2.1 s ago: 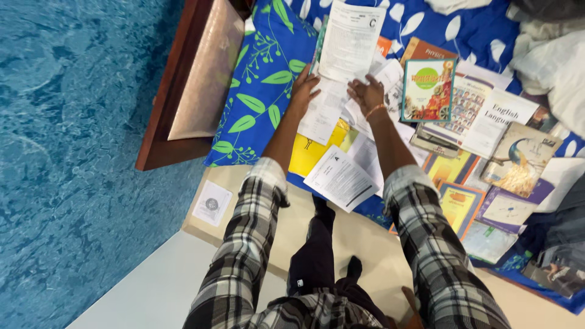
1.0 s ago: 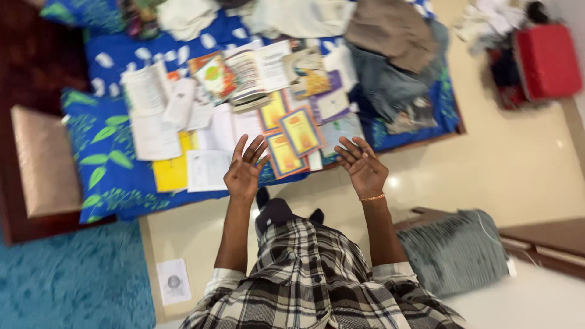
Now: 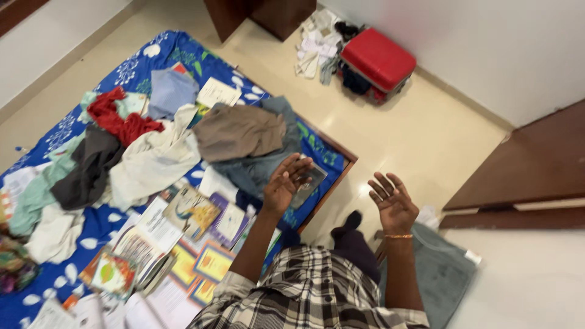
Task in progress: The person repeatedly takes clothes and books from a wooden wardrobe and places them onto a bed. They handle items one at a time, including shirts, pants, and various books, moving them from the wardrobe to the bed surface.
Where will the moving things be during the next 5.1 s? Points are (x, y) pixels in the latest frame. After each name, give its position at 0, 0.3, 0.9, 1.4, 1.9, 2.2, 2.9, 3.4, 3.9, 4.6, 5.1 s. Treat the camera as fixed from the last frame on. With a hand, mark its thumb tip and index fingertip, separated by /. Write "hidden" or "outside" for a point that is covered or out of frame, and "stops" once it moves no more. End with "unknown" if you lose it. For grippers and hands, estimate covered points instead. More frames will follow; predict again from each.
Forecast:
left hand: (285, 172)/(298, 153) (337, 118)/(344, 105) (379, 46)/(378, 38) outside outside outside outside outside outside outside outside
right hand: (398, 190)/(389, 173) (438, 132)/(427, 119) (465, 31)/(448, 25) outside outside outside outside outside outside outside outside

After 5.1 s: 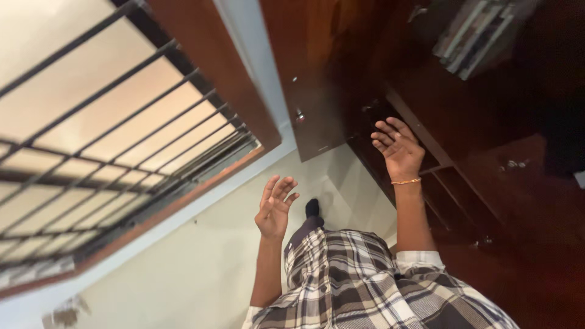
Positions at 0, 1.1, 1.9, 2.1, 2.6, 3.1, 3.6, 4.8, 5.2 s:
SSC Exam book: (494, 46) (494, 46) (505, 52) (480, 89) (411, 125) (375, 194) (296, 281) outside outside
left hand: (271, 200)/(278, 177) (443, 54)/(455, 33) (484, 57)/(492, 31) (466, 85)/(476, 57) (399, 108)/(405, 102) (358, 177)/(380, 172) (246, 252)/(291, 265) outside outside
right hand: (399, 135)/(390, 119) (496, 58)/(509, 44) (528, 33)/(540, 34) (522, 42)/(538, 42) (433, 114)/(473, 114) (352, 212)/(370, 216) (241, 300)/(257, 309) outside outside

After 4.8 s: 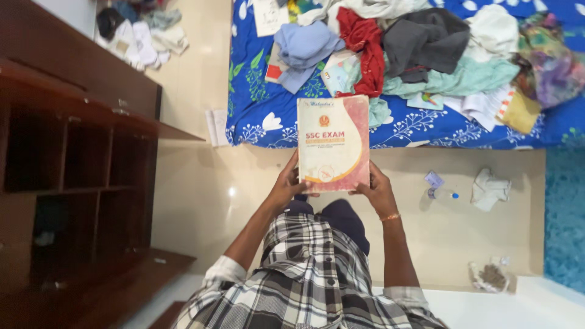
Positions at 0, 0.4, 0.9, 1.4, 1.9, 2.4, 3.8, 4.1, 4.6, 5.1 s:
SSC Exam book: (334, 143) (324, 111) (308, 106) stops
black shorts with grey stripe: outside outside outside outside outside outside outside outside outside (72, 182)
left hand: (309, 185)/(300, 147) (323, 135)/(304, 113) (315, 118)/(298, 112) (322, 130)/(310, 128) (245, 169)/(243, 156) (143, 262)/(142, 242) outside outside outside (18, 200)/(19, 204)
right hand: (357, 183)/(359, 157) (354, 123)/(348, 109) (333, 99)/(324, 88) (339, 105)/(334, 99) (290, 120)/(282, 118) (184, 178)/(178, 178) outside outside outside (32, 180)/(33, 174)

